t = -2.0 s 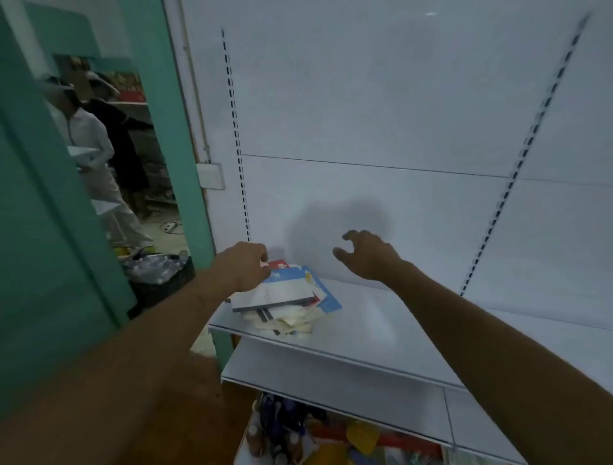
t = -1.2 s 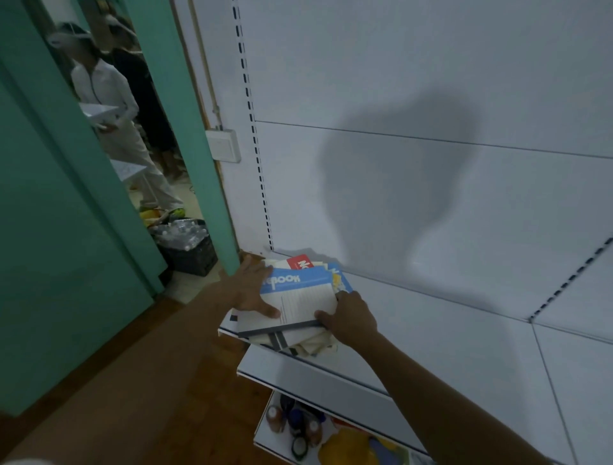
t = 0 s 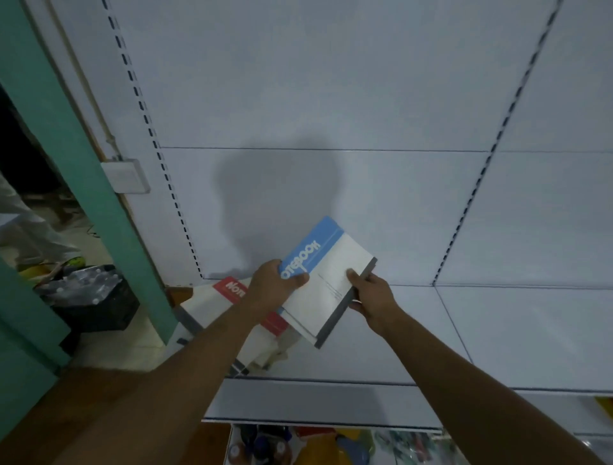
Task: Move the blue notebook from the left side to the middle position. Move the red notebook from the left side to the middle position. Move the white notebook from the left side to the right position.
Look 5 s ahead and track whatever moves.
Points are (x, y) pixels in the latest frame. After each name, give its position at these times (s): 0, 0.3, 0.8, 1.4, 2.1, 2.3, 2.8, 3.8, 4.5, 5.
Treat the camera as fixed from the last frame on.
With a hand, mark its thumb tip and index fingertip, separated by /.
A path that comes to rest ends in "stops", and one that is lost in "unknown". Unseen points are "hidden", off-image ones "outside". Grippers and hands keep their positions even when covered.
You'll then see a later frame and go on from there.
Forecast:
blue and white notebook: (322, 280) (377, 292) (393, 318) (390, 317) (376, 321) stops
red and white notebook: (225, 312) (225, 312) (225, 312) (225, 312) (225, 312) (241, 317) (218, 314) (465, 318) (459, 320) (459, 320)
plain cream-white notebook: hidden hidden hidden hidden hidden hidden hidden (254, 315) (236, 314) (233, 319)
left hand: (306, 274)/(294, 275) (344, 295)/(340, 289) (383, 289)/(390, 276) (378, 322)/(370, 320) (306, 275)/(303, 278) (219, 292)/(190, 289) (189, 298)/(186, 298) (444, 319)/(433, 310) (266, 287)/(255, 284) (212, 330)/(191, 332)
right hand: (347, 270)/(345, 273) (403, 283)/(402, 270) (414, 290)/(419, 298) (413, 311)/(411, 318) (330, 293)/(332, 294) (260, 297)/(267, 292) (239, 301)/(254, 307) (475, 310)/(480, 314) (316, 291)/(314, 294) (253, 315)/(271, 309)

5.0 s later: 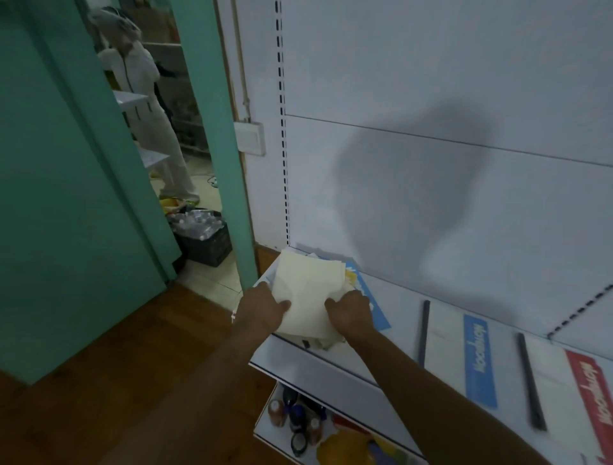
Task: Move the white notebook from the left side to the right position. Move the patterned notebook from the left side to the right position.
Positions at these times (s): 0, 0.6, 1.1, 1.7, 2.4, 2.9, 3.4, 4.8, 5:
plain cream-white notebook: (308, 292) (423, 285) outside outside outside outside stops
landscape-patterned notebook: hidden hidden hidden hidden hidden (335, 308) (335, 308) (314, 296) (314, 298)
left hand: (288, 295)/(270, 290) (399, 283)/(388, 283) outside outside outside outside (426, 422)/(424, 434) (296, 299)/(290, 306) (304, 299)/(298, 301)
right hand: (328, 296)/(346, 296) (446, 290)/(442, 300) outside outside outside outside (459, 346)/(449, 347) (335, 276)/(345, 272) (339, 294)/(353, 291)

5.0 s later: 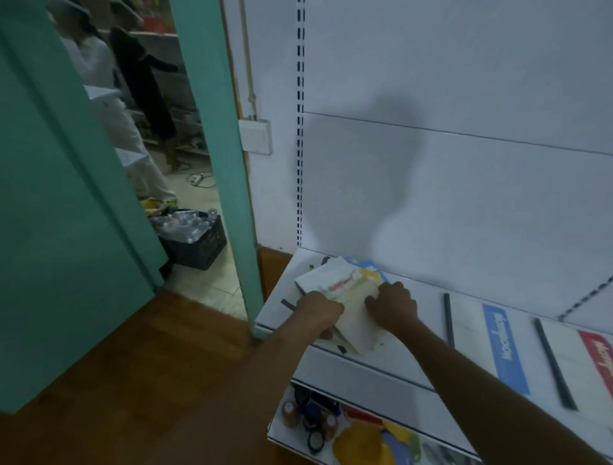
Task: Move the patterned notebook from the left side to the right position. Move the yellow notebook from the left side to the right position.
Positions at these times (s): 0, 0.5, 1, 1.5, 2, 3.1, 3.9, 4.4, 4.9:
landscape-patterned notebook: (347, 303) (367, 303) outside hidden hidden outside hidden hidden hidden
left hand: (341, 306)/(332, 307) (355, 308)/(347, 306) (583, 369)/(581, 369) unknown
right hand: (371, 296)/(382, 291) (390, 292)/(390, 299) outside unknown

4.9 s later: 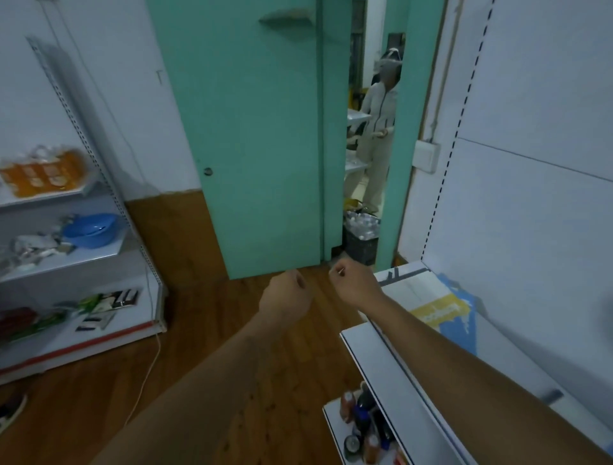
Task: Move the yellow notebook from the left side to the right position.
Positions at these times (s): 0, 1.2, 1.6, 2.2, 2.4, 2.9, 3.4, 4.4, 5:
yellow and white notebook: (426, 299) (409, 296) (435, 284) hidden hidden hidden hidden hidden hidden
left hand: (304, 284)/(305, 285) (386, 285)/(385, 283) (407, 275)/(407, 274) unknown
right hand: (330, 268)/(331, 275) (425, 306)/(442, 319) (471, 304)/(460, 312) unknown

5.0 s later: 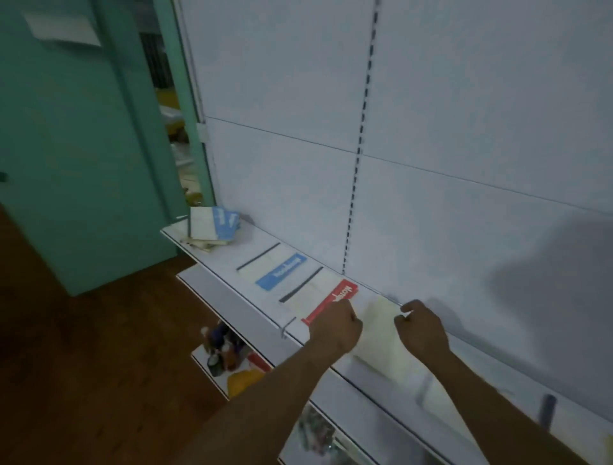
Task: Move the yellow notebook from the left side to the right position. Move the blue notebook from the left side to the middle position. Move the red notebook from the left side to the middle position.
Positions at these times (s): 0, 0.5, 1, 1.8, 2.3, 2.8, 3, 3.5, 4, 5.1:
blue and white notebook: (211, 223) (211, 223) (211, 223) (204, 219) (212, 221) (258, 228) (266, 256) (267, 264) stops
red and white notebook: hidden hidden hidden hidden (217, 235) (217, 235) (217, 235) (217, 235) (223, 238) (291, 273)
left hand: (355, 314)/(350, 315) (148, 279)/(149, 282) (128, 233)/(132, 231) (199, 219)/(199, 217) (204, 214)/(203, 209) (240, 229)/(241, 233) (249, 247)/(241, 241) (248, 248)/(248, 249) (193, 211)/(193, 209) (259, 253)/(265, 250)
right hand: (399, 318)/(401, 312) (184, 255)/(185, 259) (152, 217)/(153, 219) (225, 220)/(236, 228) (224, 221)/(226, 223) (267, 230)/(273, 231) (280, 256)/(283, 263) (277, 264)/(286, 265) (217, 219)/(214, 223) (288, 258)/(296, 261)

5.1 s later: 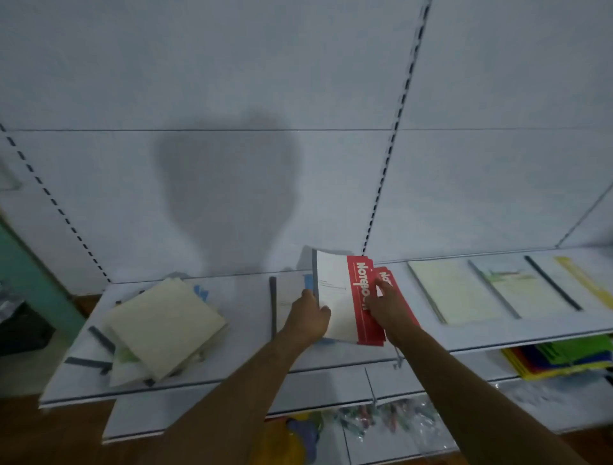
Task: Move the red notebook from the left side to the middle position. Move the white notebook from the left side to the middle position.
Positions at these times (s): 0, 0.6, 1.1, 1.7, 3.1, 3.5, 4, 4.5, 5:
red and white notebook: (347, 298) (380, 299) stops
plain cream-white notebook: (165, 326) (165, 326) (165, 326) (132, 341) outside (551, 294) (469, 279) (466, 286) hidden
left hand: (324, 303)/(318, 296) (376, 307)/(358, 295) (241, 292)/(235, 289) (143, 343)/(127, 353) outside/(605, 374) (505, 285)/(492, 289) (445, 280)/(432, 285) (441, 277)/(428, 279) (246, 401)/(226, 405)
right hand: (366, 284)/(366, 282) (402, 289)/(402, 287) (278, 280)/(277, 284) (191, 326)/(211, 325) outside (570, 302)/(564, 295) (478, 279)/(473, 275) (449, 265)/(443, 256) (263, 316)/(261, 319)

